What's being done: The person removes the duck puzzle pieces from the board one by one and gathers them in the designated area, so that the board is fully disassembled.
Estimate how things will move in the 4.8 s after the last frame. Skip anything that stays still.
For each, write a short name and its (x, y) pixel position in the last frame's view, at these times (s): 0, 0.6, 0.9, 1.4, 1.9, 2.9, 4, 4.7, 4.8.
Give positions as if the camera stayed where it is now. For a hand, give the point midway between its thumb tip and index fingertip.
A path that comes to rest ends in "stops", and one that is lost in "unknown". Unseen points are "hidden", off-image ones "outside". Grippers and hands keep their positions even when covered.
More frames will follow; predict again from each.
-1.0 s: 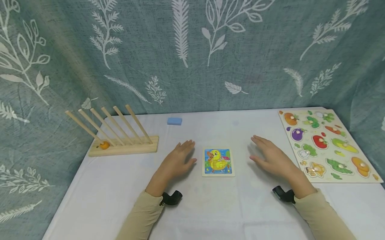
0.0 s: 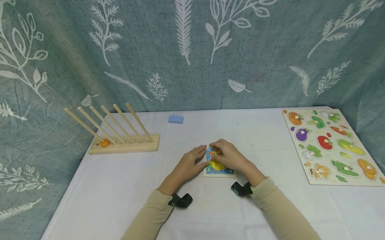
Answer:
blue jigsaw piece with orange beak: (210, 152) (210, 153) (210, 152) (210, 151) (226, 141) (238, 130) stops
right hand: (202, 150) (201, 152) (202, 150) (203, 149) (219, 139) (230, 128) (217, 141) (210, 151) (210, 152)

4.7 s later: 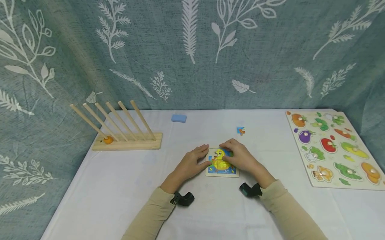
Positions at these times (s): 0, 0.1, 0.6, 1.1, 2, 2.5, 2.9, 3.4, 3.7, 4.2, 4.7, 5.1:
jigsaw piece with duck head: (221, 153) (221, 153) (220, 153) (221, 153) (226, 147) (244, 137) (256, 131) stops
right hand: (212, 151) (212, 151) (212, 151) (213, 151) (218, 144) (237, 135) (248, 129) (246, 128) (246, 129) (247, 128) (240, 130) (225, 142)

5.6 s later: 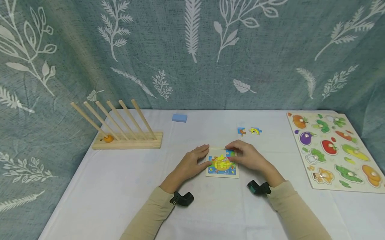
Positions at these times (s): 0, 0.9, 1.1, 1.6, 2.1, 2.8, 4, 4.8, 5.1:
blue, green and pink corner jigsaw piece: (230, 153) (230, 154) (230, 155) (230, 153) (230, 153) (241, 145) (270, 130) stops
right hand: (218, 153) (218, 157) (219, 155) (219, 152) (221, 150) (231, 143) (260, 128) (259, 129) (250, 136)

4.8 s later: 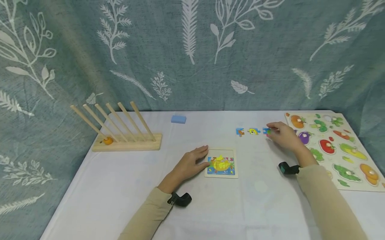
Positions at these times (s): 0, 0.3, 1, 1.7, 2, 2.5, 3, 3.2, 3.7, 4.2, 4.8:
blue and yellow jigsaw piece with duck chest: (212, 162) (212, 162) (212, 162) (212, 161) (212, 161) (212, 161) (213, 158) (214, 156) (237, 143) (241, 142) (242, 142)
right hand: (257, 129) (249, 136) (207, 153) (203, 159) (203, 159) (203, 159) (204, 156) (207, 153) (228, 141) (234, 140) (234, 140)

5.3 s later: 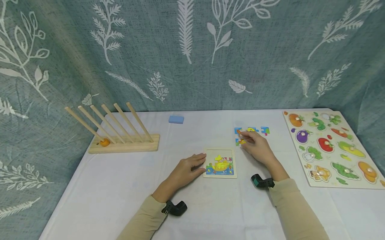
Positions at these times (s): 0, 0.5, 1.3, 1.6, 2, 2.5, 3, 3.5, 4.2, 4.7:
yellow jigsaw piece with duck body: (220, 162) (220, 162) (220, 162) (219, 162) (219, 162) (219, 162) (219, 161) (218, 161) (218, 160) (235, 145)
right hand: (232, 138) (223, 143) (210, 157) (210, 158) (210, 159) (211, 159) (211, 159) (210, 158) (210, 155) (227, 143)

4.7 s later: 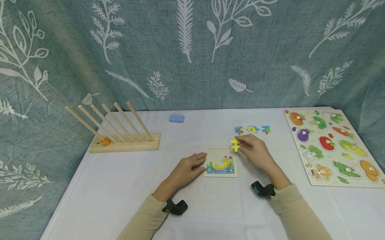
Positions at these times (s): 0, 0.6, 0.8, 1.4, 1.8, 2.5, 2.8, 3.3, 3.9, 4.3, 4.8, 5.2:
yellow jigsaw piece with duck body: (235, 145) (254, 139) stops
jigsaw piece with duck tail: (229, 161) (229, 161) (229, 161) (229, 161) (229, 161) (229, 161) (227, 161) (227, 161) (228, 161) (228, 159) (237, 151) (258, 141)
right hand: (228, 142) (247, 135) (246, 137) (246, 137) (235, 140) (216, 156) (216, 159) (216, 161) (218, 159) (219, 158) (229, 150) (249, 139)

